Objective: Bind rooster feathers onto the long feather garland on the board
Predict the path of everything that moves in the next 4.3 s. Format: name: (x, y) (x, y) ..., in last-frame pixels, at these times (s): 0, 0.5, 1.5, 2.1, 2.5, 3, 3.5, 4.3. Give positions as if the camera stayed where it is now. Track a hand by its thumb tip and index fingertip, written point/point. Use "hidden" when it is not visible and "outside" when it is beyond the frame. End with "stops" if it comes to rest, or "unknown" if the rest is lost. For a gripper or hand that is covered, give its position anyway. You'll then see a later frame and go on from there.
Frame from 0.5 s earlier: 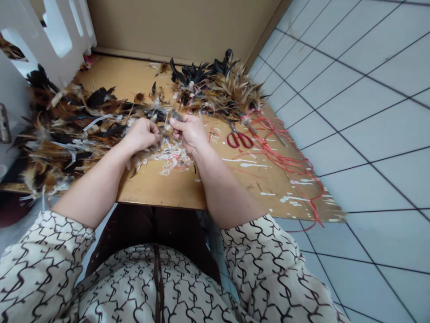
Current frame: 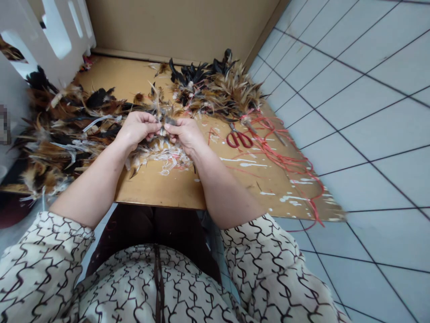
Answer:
left hand: (166, 127)/(157, 127) (169, 129)/(157, 127) (175, 128)/(162, 126) (162, 145)/(159, 144) (159, 142)/(160, 144) (165, 125)/(160, 125) (167, 129)/(162, 127) (169, 127)/(160, 121)

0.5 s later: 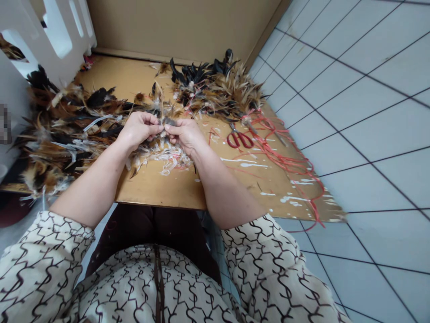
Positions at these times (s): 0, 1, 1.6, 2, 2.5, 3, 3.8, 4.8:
left hand: (170, 129)/(158, 127) (175, 128)/(162, 126) (162, 145)/(160, 144) (160, 142)/(160, 144) (165, 125)/(161, 125) (167, 128)/(163, 127) (170, 127)/(161, 121) (160, 136)/(163, 139)
right hand: (160, 125)/(167, 129) (163, 126)/(172, 125) (165, 123)/(173, 124) (163, 123)/(173, 125) (161, 124)/(170, 126) (161, 125)/(168, 127) (157, 125)/(167, 126) (162, 119)/(176, 122)

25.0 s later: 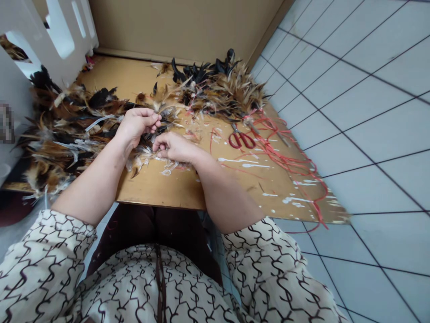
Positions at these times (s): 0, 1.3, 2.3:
right hand: (158, 155)/(153, 154) (164, 123)/(169, 126) (164, 122)/(169, 124)

